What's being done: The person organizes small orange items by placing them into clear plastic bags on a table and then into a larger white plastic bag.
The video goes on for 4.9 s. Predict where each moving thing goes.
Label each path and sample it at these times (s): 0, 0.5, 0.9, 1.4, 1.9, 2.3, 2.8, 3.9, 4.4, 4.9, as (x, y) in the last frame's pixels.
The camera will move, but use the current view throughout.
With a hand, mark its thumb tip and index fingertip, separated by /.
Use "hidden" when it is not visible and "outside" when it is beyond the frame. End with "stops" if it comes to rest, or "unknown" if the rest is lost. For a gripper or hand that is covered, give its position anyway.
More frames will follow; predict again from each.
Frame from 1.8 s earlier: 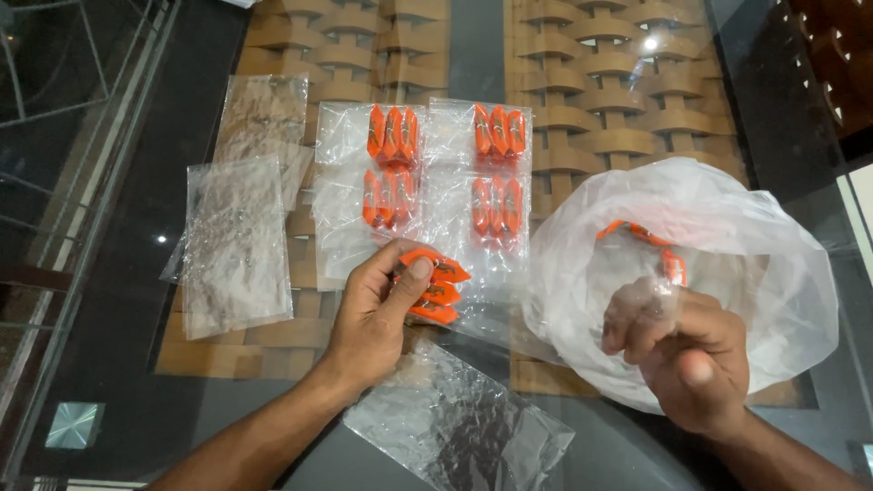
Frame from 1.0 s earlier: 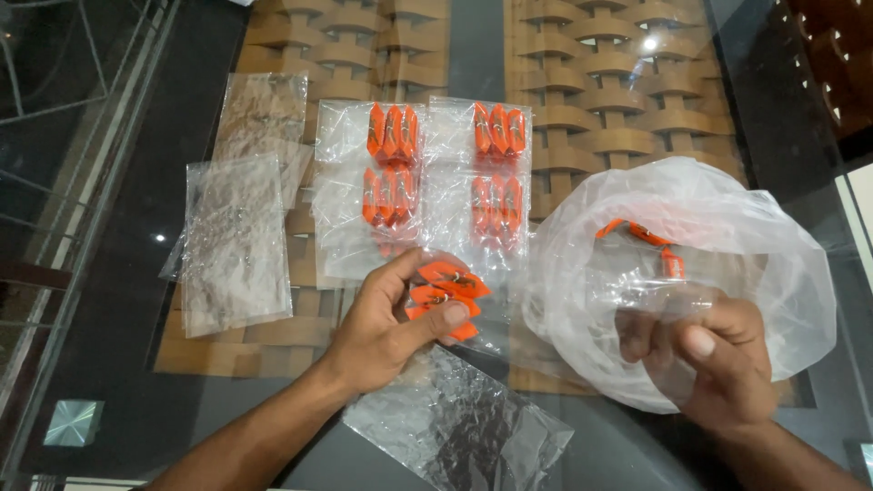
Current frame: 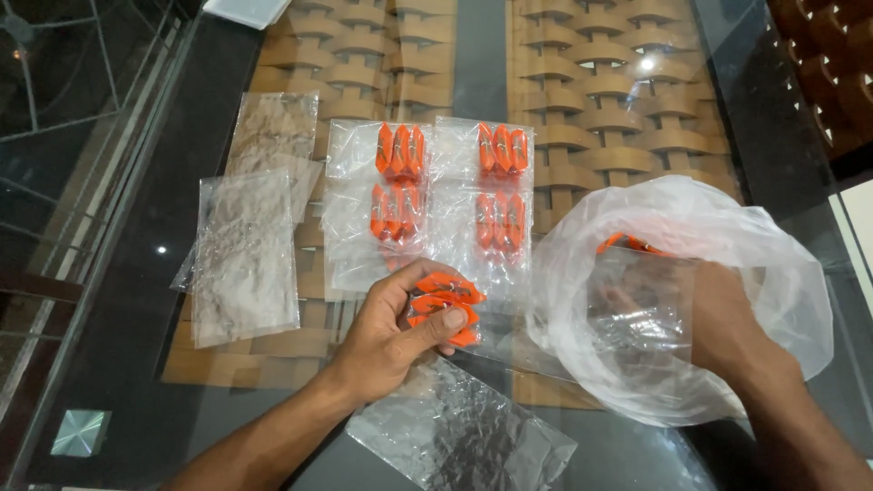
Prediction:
clear plastic bag: (573, 316) (567, 312) (573, 332) (557, 282) (559, 262) (558, 248) (569, 233) (569, 232) (567, 229) (543, 229)
bunch of orange clothespins: (445, 308) (439, 298) (460, 310) (504, 343) (507, 345) (499, 338) (488, 330) (483, 329) (481, 324) (480, 321)
orange clothespin: (664, 279) (664, 279) (664, 279) (664, 279) (664, 279) (664, 279) hidden (649, 285) (627, 289) (588, 311)
left hand: (462, 314)/(466, 296) (455, 306)/(455, 280) (477, 326)/(468, 306) (503, 354)/(509, 328) (502, 345)/(506, 328) (496, 338)/(491, 318) (483, 330)/(481, 309) (477, 327)/(475, 309) stops
right hand: (604, 290)/(615, 290) (622, 283)/(615, 265) (576, 348)/(579, 306) (548, 352)/(544, 338) (551, 348)/(545, 334) (537, 373)/(537, 338) (648, 284)/(670, 309) (640, 287)/(658, 284) (620, 299)/(635, 292) (602, 321)/(593, 316)

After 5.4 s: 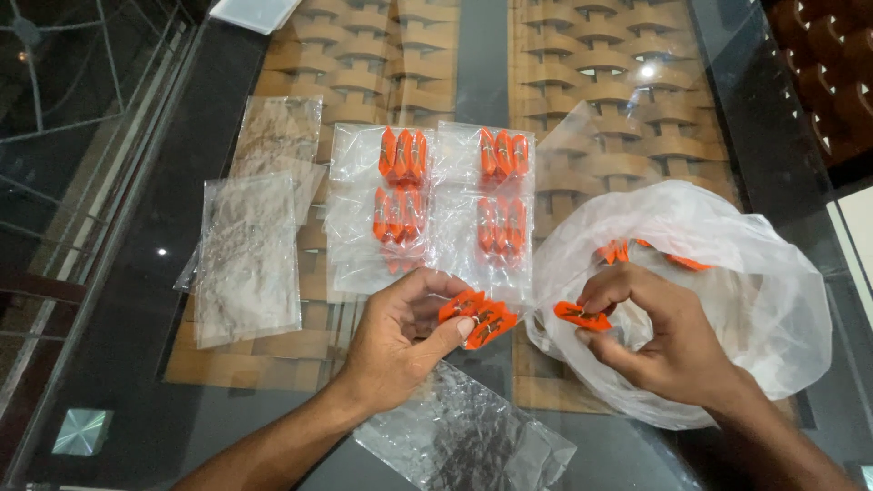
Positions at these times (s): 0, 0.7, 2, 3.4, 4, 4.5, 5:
clear plastic bag: (546, 229) (544, 243) (545, 243) (550, 251) (543, 260) (548, 255) (553, 250)
bunch of orange clothespins: (477, 318) (457, 307) (450, 305) (524, 333) (523, 338) (522, 335) (515, 337)
orange clothespin: (582, 316) (611, 291) (607, 295) (619, 295) stops
left hand: (471, 320)/(471, 301) (445, 295)/(453, 284) (458, 309)/(453, 283) (489, 331)/(496, 319) (505, 350)/(501, 328) (513, 357)/(514, 320) (510, 346)/(518, 319)
right hand: (581, 328)/(593, 318) (626, 312)/(617, 305) (604, 291)/(644, 310) (582, 323)/(555, 314) (550, 348)/(546, 311) (552, 343)/(547, 310) (545, 355)/(543, 329)

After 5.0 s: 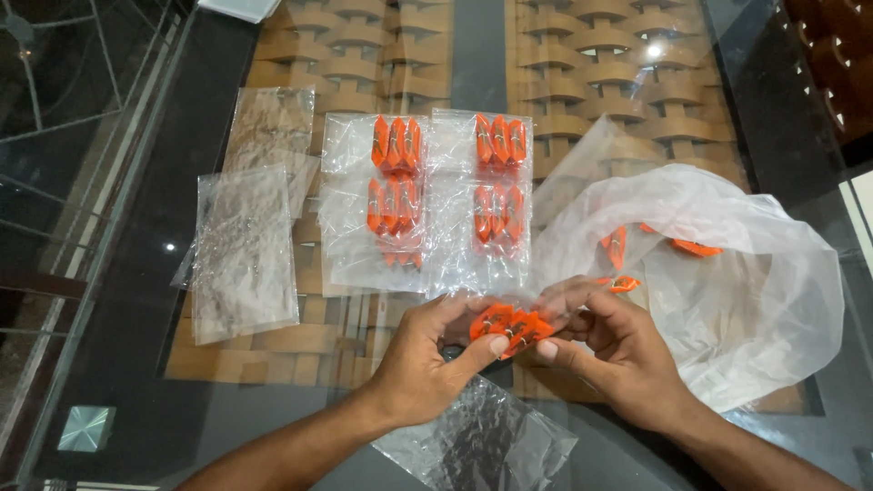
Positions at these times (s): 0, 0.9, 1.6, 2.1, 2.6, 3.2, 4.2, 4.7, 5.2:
clear plastic bag: (548, 239) (532, 247) (524, 254) (525, 262) (530, 262) (558, 255) (575, 274) (570, 289) (577, 282)
left hand: (504, 338)/(514, 310) (503, 336)/(506, 302) (521, 370)/(510, 318) (525, 374)/(520, 327) (522, 366)/(524, 336) (508, 341)/(526, 303) (491, 325)/(499, 311) (512, 357)/(508, 323) (516, 361)/(515, 333)
right hand: (542, 346)/(540, 320) (532, 364)/(537, 313) (525, 357)/(537, 351) (527, 357)/(533, 342) (536, 346)/(531, 340) (544, 360)/(539, 313) (533, 355)/(528, 324) (531, 354)/(521, 328) (543, 334)/(533, 322)

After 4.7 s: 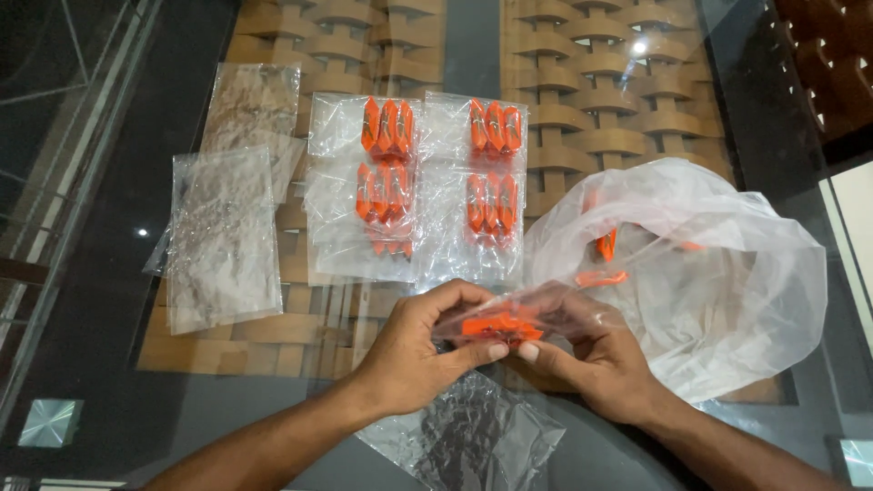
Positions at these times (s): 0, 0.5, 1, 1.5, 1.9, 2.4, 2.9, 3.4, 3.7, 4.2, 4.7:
clear plastic bag: (566, 280) (573, 273) (592, 310) (602, 310) (599, 310) (600, 321) (556, 287) (541, 216) (619, 139) (514, 178) (498, 217)
bunch of orange clothespins: (501, 326) (504, 323) (505, 317) (512, 306) (515, 298) (503, 310) (494, 288) (545, 286) (587, 288) (635, 280) (620, 285)
left hand: (506, 348)/(502, 313) (510, 352)/(509, 324) (495, 330)/(490, 306) (489, 333)/(494, 290) (483, 312)/(491, 319) (495, 321)/(504, 312) (474, 308)/(437, 336) (510, 264)/(460, 274) (561, 199)/(507, 229) (414, 205)/(426, 227) (451, 266)/(443, 217)
right hand: (525, 345)/(515, 319) (538, 325)/(527, 313) (521, 352)/(533, 335) (527, 343)/(528, 317) (524, 335)/(526, 312) (521, 348)/(525, 313) (645, 286)/(562, 249) (627, 246)/(555, 244) (613, 252)/(561, 249) (647, 249)/(611, 231) (615, 263)/(595, 254)

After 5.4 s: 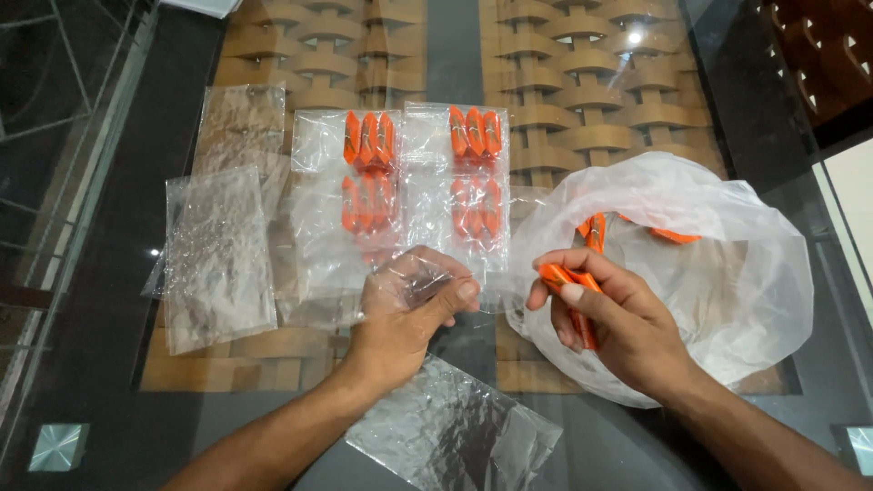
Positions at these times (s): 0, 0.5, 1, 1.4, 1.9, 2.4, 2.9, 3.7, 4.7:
clear plastic bag: (398, 245) (397, 253) (400, 233) (400, 235) (396, 232) (394, 228) (396, 227) (397, 232) (418, 235)
bunch of orange clothespins: (573, 297) (568, 298) (568, 300) (568, 300) (559, 301) (562, 297) (567, 288) (555, 293) (536, 308)
left hand: (478, 284)/(469, 279) (482, 291)/(476, 294) (486, 303)/(477, 273) (480, 291)/(470, 264) (477, 289)/(467, 268) (468, 280)/(453, 268) (467, 279)/(455, 267) (479, 290)/(465, 277) (492, 307)/(486, 281)
right hand: (566, 290)/(536, 264) (565, 290)/(535, 267) (569, 288)/(533, 276) (567, 301)/(534, 273) (557, 303)/(536, 285) (559, 302)/(545, 280) (575, 290)/(560, 274) (561, 294)/(544, 279) (535, 322)/(537, 301)

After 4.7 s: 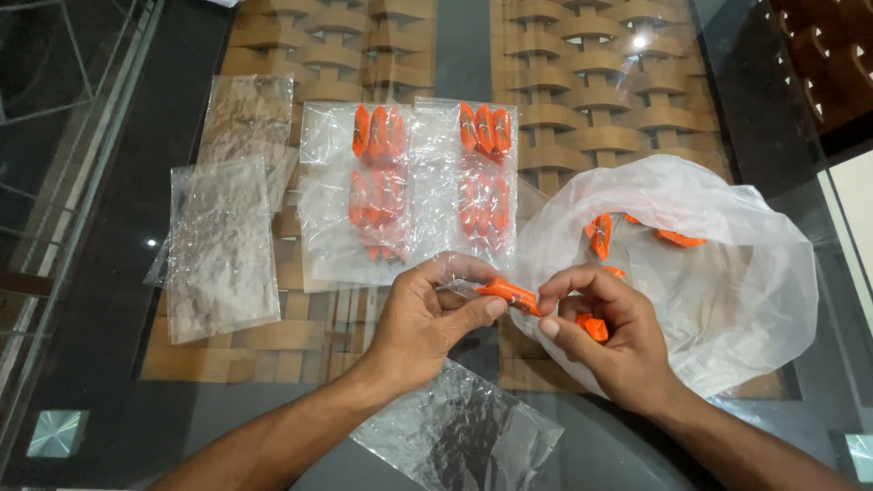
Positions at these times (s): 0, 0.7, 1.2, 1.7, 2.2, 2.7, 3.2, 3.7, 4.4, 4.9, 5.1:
clear plastic bag: (430, 232) (451, 232) (401, 204) (408, 218) (408, 224) (417, 233) (417, 237) (423, 231) (422, 238) (425, 243) (431, 236)
bunch of orange clothespins: (546, 308) (549, 317) (590, 296) (605, 295) (605, 295) hidden hidden hidden hidden hidden hidden
orange clothespin: hidden hidden hidden (587, 290) (586, 291) (566, 290) (546, 294) (548, 287) (564, 272) (557, 281) (528, 293)
left hand: (503, 306)/(496, 280) (511, 317)/(499, 289) (480, 290)/(477, 267) (477, 285)/(470, 260) (479, 288)/(471, 259) (485, 289)/(472, 277) (489, 290)/(473, 281) (486, 284)/(469, 270) (487, 285)/(471, 265) (491, 293)/(478, 268) (497, 298)/(483, 267)
right hand: (545, 322)/(546, 301) (533, 329)/(515, 287) (576, 312)/(567, 298) (633, 278)/(600, 261) (600, 275)/(584, 245) (565, 310)/(569, 288) (555, 313)/(556, 287) (557, 309)/(564, 288) (578, 287)/(584, 275) (569, 298)/(575, 278) (544, 312)/(546, 293)

